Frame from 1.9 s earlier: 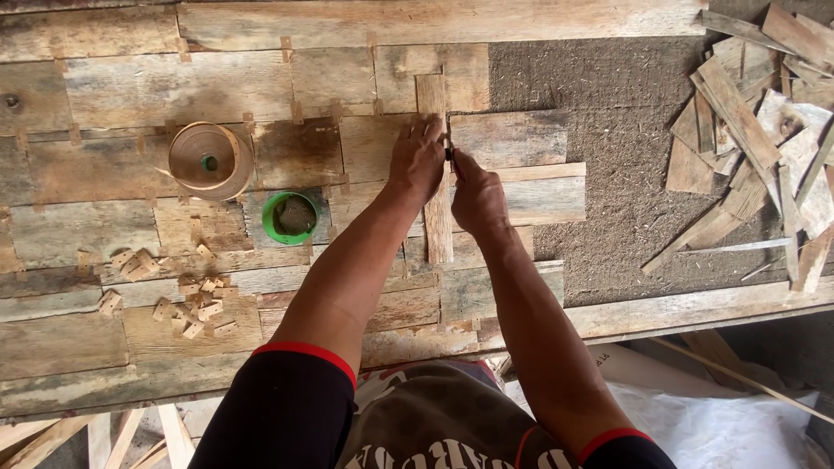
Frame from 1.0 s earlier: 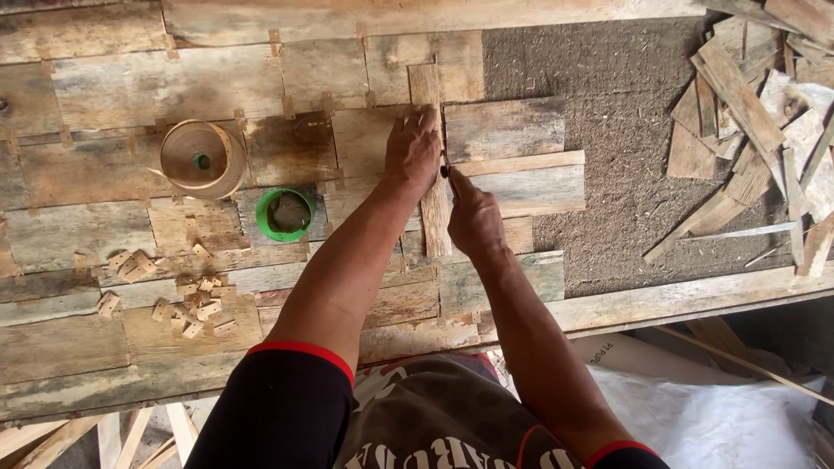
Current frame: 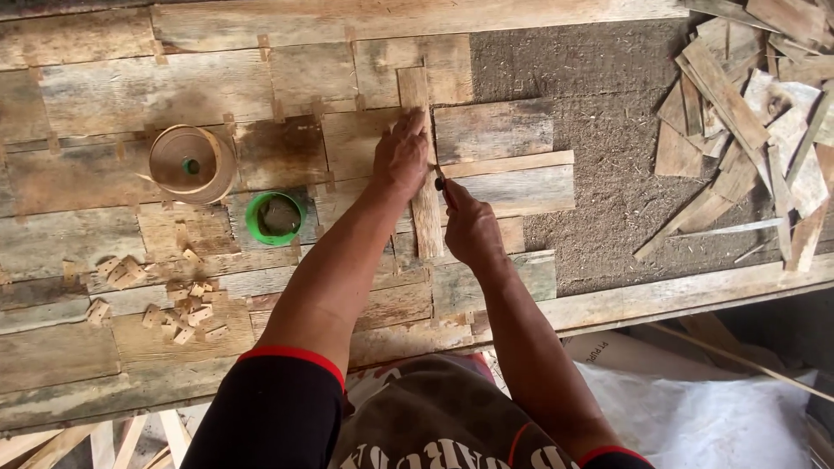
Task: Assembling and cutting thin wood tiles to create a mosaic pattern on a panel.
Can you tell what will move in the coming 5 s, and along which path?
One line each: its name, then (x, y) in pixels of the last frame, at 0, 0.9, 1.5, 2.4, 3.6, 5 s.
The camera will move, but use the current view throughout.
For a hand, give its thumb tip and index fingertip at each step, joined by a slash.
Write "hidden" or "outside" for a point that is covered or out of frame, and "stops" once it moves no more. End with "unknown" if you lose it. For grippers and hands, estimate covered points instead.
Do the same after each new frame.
red utility knife: (447, 194) (433, 138) (440, 175) (429, 138) (442, 190) (489, 227)
long narrow wood strip: (422, 164) (422, 163) (422, 164) (422, 162) (428, 163) (440, 177)
left hand: (419, 142)/(417, 132) (422, 135)/(424, 113) (421, 141)/(420, 146) (422, 135)/(424, 113) (431, 133)/(427, 113) (424, 155)/(435, 122)
right hand: (457, 203)/(450, 179) (447, 150)/(439, 128) (461, 185)/(448, 164) (447, 150)/(442, 129) (456, 206)/(450, 178) (447, 224)/(458, 207)

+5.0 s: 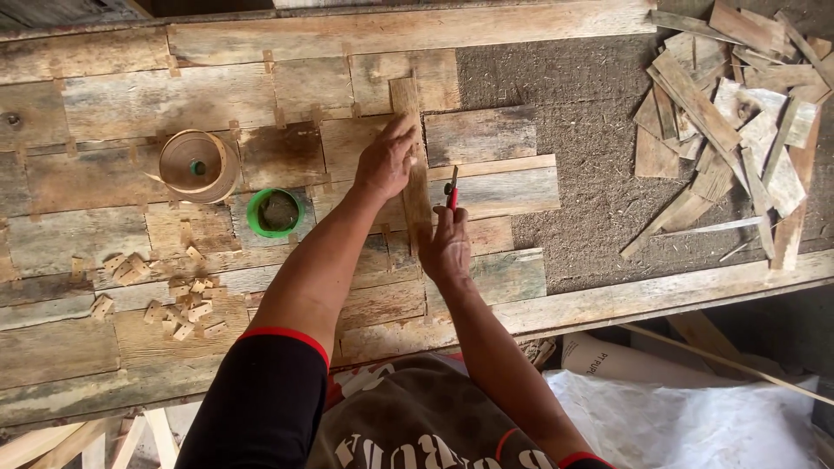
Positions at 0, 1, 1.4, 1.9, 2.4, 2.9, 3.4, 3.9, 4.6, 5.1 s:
red utility knife: (452, 201) (564, 231) (599, 220) (574, 221) stops
long narrow wood strip: (414, 169) (552, 172) (593, 162) (584, 165) stops
gray-brown rectangular wood tile: (481, 135) (481, 135) (481, 135) (481, 135) (489, 125) (522, 112) stops
left hand: (404, 158)/(413, 128) (405, 184)/(388, 149) (403, 182)/(390, 147) (402, 182)/(389, 147) (402, 186)/(388, 150) (401, 184)/(379, 147) stops
right hand: (427, 221)/(437, 206) (528, 235)/(557, 225) (566, 228)/(584, 223) (549, 120)/(552, 111) (543, 116)/(548, 116) (444, 153)/(442, 151) (422, 153)/(432, 155) (423, 152)/(431, 157) (432, 149)/(428, 148) (433, 148)/(434, 149)

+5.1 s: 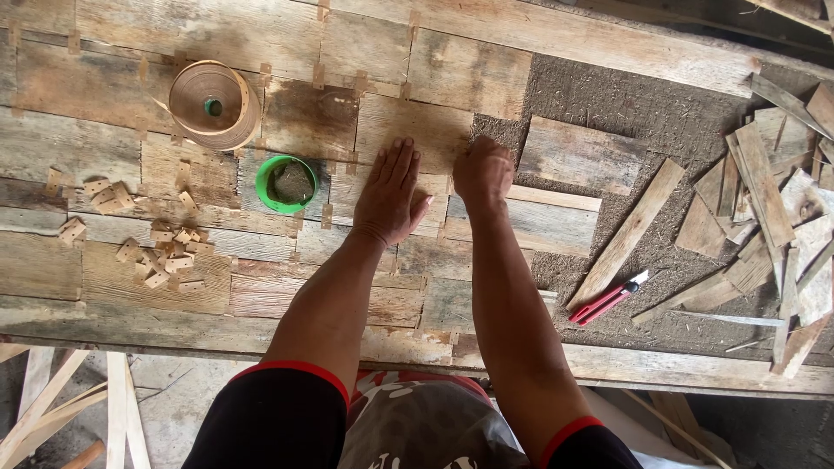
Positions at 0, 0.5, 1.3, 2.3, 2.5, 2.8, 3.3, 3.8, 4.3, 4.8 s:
right hand: (473, 157)/(474, 159) (472, 147)/(469, 151) (474, 160)/(469, 160) (495, 164)/(495, 162) (578, 191)/(575, 188) (601, 181)/(593, 185) (473, 167)/(471, 172) (468, 163)/(477, 167) (570, 164)/(558, 165) (470, 174)/(470, 176)

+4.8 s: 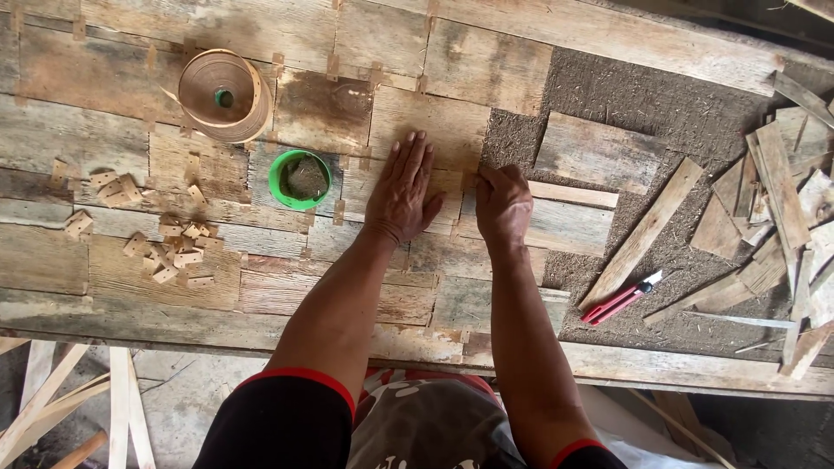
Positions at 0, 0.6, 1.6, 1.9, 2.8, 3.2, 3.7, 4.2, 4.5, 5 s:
left hand: (447, 192)/(429, 142) (446, 190)/(429, 143) (444, 194)/(428, 146) (443, 193)/(428, 148) (443, 193)/(426, 148) (443, 194)/(427, 146) (442, 194)/(426, 147) (435, 188)/(425, 146) stops
right hand: (481, 173)/(481, 175) (478, 170)/(484, 169) (525, 127)/(517, 127) (482, 138)/(485, 137) (488, 132)/(491, 128) (505, 122)/(497, 120) (491, 124)/(491, 131) (474, 188)/(468, 188) (443, 171)/(463, 144) (460, 166)/(461, 165)

